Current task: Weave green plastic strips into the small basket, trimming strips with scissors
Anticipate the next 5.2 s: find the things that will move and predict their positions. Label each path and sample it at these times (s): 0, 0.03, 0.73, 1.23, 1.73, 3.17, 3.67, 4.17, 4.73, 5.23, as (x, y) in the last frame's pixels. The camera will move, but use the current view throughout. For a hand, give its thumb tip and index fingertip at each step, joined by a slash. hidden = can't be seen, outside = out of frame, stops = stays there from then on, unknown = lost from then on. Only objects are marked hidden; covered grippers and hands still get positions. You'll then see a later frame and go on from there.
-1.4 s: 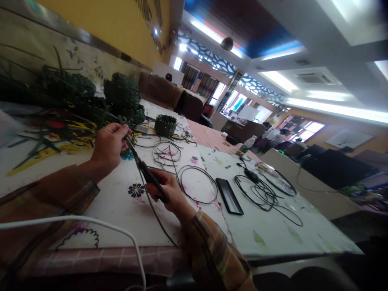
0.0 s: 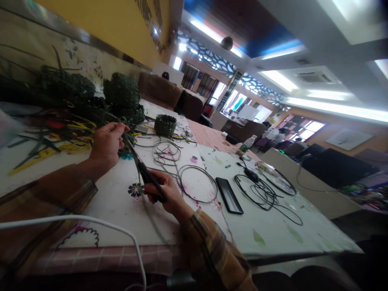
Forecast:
left hand: (127, 126)/(127, 130) (127, 126)/(128, 131) (130, 127)/(131, 132) (131, 128)/(132, 135) (131, 130)/(133, 136) unknown
right hand: (142, 187)/(140, 175) (143, 187)/(141, 176) (145, 186)/(144, 174) (145, 184)/(146, 173) (145, 186)/(145, 177) (145, 185)/(147, 180) (145, 186)/(151, 186) (145, 185)/(145, 173) (144, 186)/(142, 173) (144, 186)/(144, 178)

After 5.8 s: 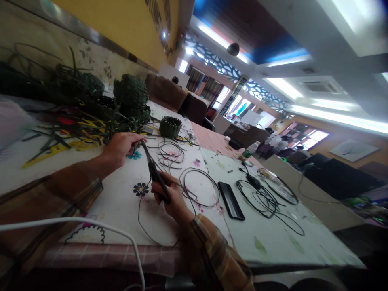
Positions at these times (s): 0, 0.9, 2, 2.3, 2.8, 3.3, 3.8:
black-handled scissors: (155, 173) (159, 171) (160, 171) (161, 172) (161, 172) (160, 173) (170, 167)
long green plastic strip: (149, 181) (151, 179) (148, 179) (149, 179) (149, 179) (149, 179) (155, 186)
left hand: (144, 136)/(146, 140) (150, 144)/(147, 146) (152, 153)/(149, 154) (153, 154)/(149, 155) (153, 157)/(151, 157) (153, 156)/(147, 157) (141, 142)/(139, 142)
right hand: (150, 185)/(151, 176) (153, 181)/(154, 172) (154, 180)/(155, 169) (156, 181)/(155, 172) (155, 180)/(155, 171) (155, 180)/(154, 174) (169, 175)/(169, 165)

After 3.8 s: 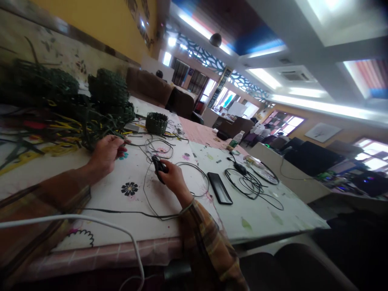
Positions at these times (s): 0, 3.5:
black-handled scissors: (157, 164) (192, 168)
long green plastic strip: (144, 184) (167, 146)
right hand: (158, 172)/(157, 162) (169, 153)/(166, 161)

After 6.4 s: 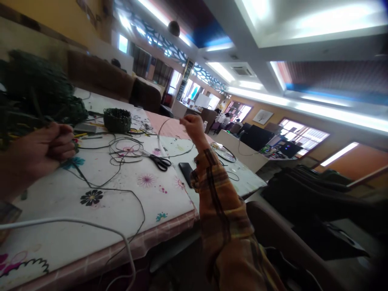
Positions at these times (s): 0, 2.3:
long green plastic strip: (159, 139) (122, 134)
left hand: (62, 126)/(66, 130) (72, 141)/(85, 139)
right hand: (178, 119)/(179, 125) (145, 137)/(139, 138)

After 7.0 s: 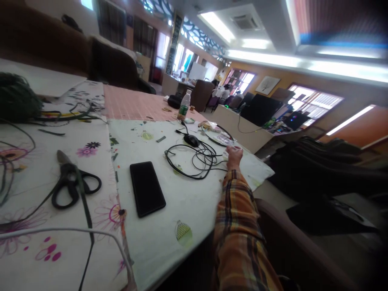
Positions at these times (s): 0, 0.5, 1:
clear plastic cup: (234, 150) (208, 152) (99, 199)
right hand: (229, 143)/(233, 144) (201, 148)/(209, 143) (60, 215)/(109, 171)

